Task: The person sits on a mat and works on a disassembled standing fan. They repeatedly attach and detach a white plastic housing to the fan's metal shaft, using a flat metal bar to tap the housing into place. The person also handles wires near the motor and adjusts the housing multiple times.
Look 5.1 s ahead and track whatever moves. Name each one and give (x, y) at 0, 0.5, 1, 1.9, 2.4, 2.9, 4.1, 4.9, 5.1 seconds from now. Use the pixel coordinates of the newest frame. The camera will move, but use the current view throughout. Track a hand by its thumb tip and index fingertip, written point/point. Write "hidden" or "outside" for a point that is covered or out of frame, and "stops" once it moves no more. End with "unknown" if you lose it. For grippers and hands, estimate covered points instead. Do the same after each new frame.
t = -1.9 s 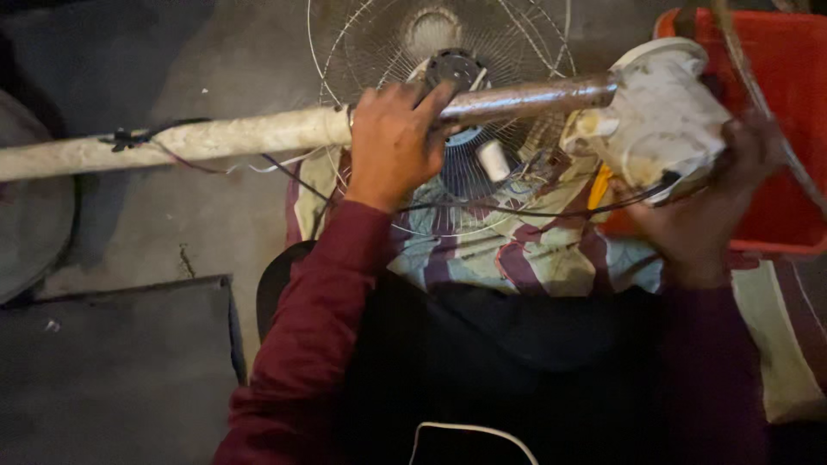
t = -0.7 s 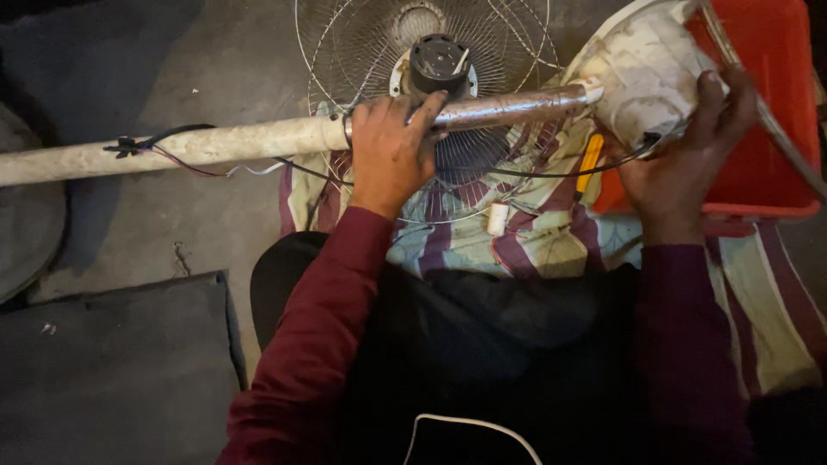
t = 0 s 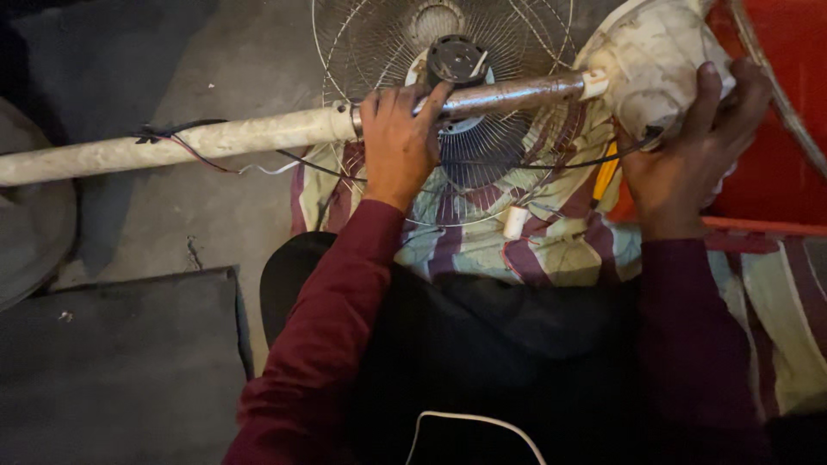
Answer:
white and chrome fan pole: (300, 128) (296, 131) (297, 143) (301, 138) (313, 153) (320, 168) (320, 169) (320, 155) (312, 149)
white plastic motor housing: (654, 70) (648, 70) (654, 83) (657, 112) (667, 155) (684, 162) (685, 154) (656, 149) (640, 142)
left hand: (429, 120)/(445, 81) (427, 118)/(441, 81) (496, 125)/(504, 82) (498, 125)/(509, 84) (516, 151)/(537, 100) (531, 177)/(547, 128) (534, 180)/(544, 130) (525, 167)/(529, 125) (538, 152)/(535, 105)
right hand: (621, 134)/(704, 76) (620, 136)/(686, 86) (600, 136)/(668, 122) (740, 95)/(692, 75) (752, 142)/(702, 100) (749, 147)/(728, 109) (726, 157)/(709, 126) (711, 136)/(684, 97) (690, 126)/(669, 105)

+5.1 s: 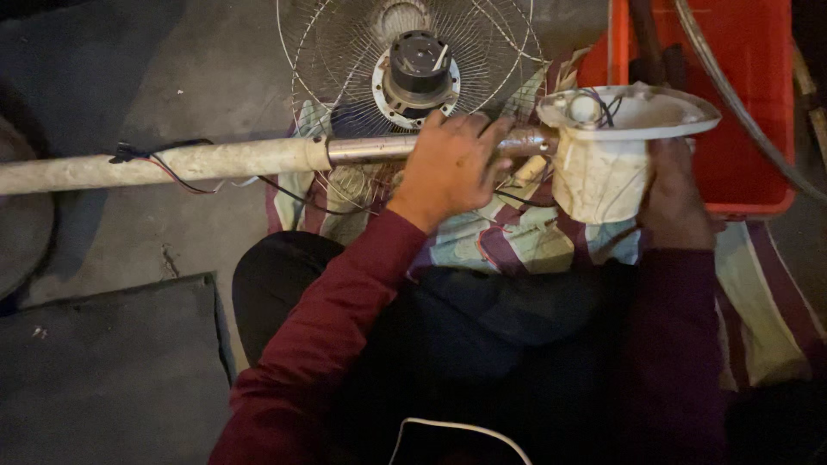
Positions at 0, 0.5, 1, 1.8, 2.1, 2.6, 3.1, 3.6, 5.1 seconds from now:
white and chrome fan pole: (279, 155) (270, 148) (263, 145) (261, 135) (261, 135) (261, 135) (261, 135) (262, 143) (261, 142)
white plastic motor housing: (610, 151) (601, 142) (549, 130) (547, 118) stops
small metal bolt: hidden hidden hidden hidden hidden hidden (520, 121) (502, 122) hidden
left hand: (510, 159)/(505, 111) (507, 151)/(506, 107) (475, 139)/(471, 102) (470, 208)/(463, 196) (473, 222)/(466, 208) (474, 228)/(477, 214) (488, 150)/(485, 135) (492, 140)/(494, 131) (492, 156)/(499, 143)
right hand: (661, 134)/(642, 109) (647, 119)/(644, 82) (569, 144)/(600, 123) (488, 232)/(497, 233) (487, 229)/(505, 223) (488, 251)/(492, 237) (526, 135)/(536, 125) (510, 123)/(520, 119) (490, 133)/(509, 128)

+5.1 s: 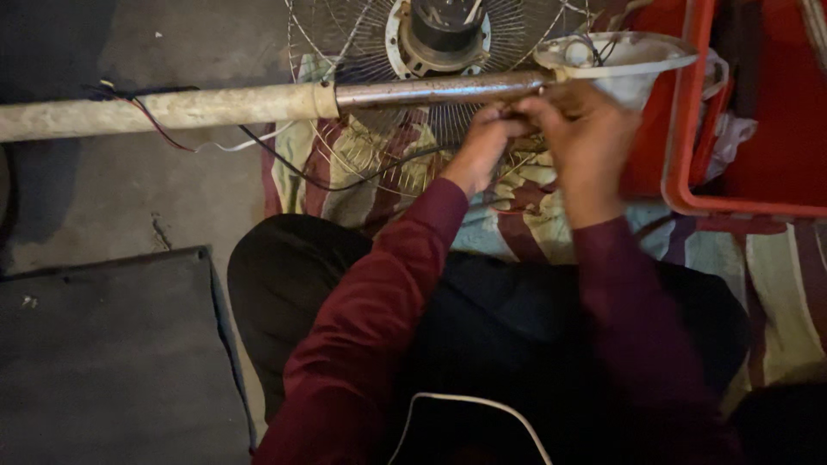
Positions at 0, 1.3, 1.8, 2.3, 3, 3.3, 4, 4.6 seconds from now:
white plastic motor housing: (614, 71) (582, 95) (582, 98) (615, 93) stops
left hand: (523, 128)/(531, 114) (513, 96)/(522, 94) (513, 96)/(522, 98) (509, 95)/(527, 103) stops
right hand: (530, 102)/(551, 97) (636, 34)/(634, 36) (630, 58)/(628, 61) (558, 118)/(566, 100) (550, 114)/(555, 103) stops

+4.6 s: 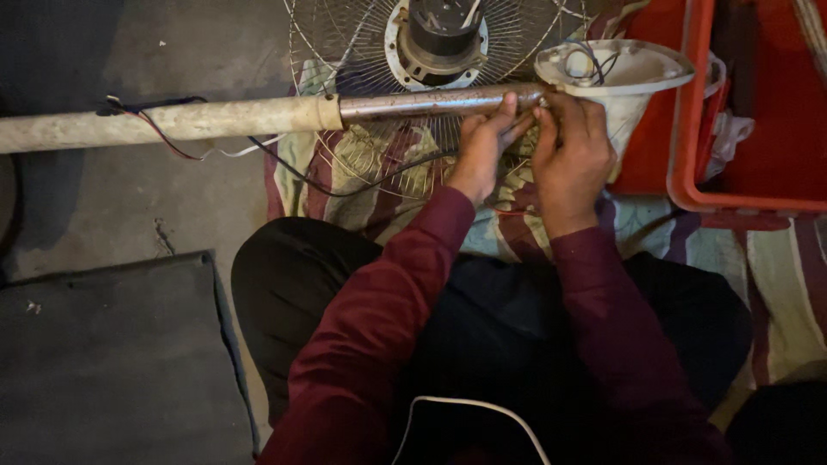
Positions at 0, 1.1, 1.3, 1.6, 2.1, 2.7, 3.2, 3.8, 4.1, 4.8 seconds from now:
right hand: (544, 109)/(554, 98) (541, 111)/(559, 108) (548, 115)/(562, 97) (541, 115)/(560, 112) (546, 113)/(558, 100) (546, 111)/(557, 99) (545, 111)/(560, 109) (549, 116)/(558, 104) (547, 117)/(553, 98) (565, 105)/(586, 89)

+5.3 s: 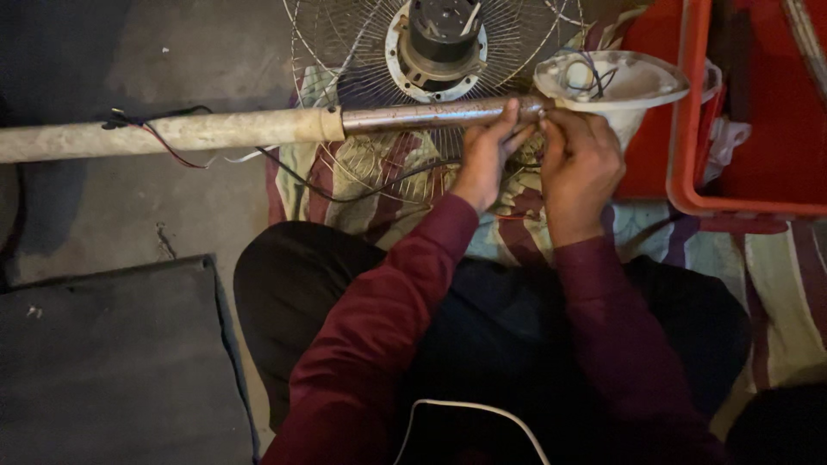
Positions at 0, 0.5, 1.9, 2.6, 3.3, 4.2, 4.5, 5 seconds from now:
white and chrome fan pole: (279, 127) (277, 135) (285, 160) (285, 161) (294, 172) (291, 182) (287, 184) (285, 176)
white plastic motor housing: (610, 96) (606, 99) (613, 122) (627, 108) (625, 113) (624, 125) (618, 126) (613, 119)
left hand: (510, 103)/(526, 108) (509, 108)/(524, 110) (517, 140)/(482, 130) (517, 141)/(495, 119) (527, 158)/(481, 136) (521, 168)/(497, 133) (525, 171)/(528, 126) (526, 162)/(536, 119)
right hand: (550, 121)/(556, 113) (540, 129)/(548, 124) (547, 141)/(546, 142) (582, 165)/(590, 177) (571, 164)/(600, 149) (524, 194)/(536, 193) (551, 165)/(552, 161) (554, 157)/(549, 155)

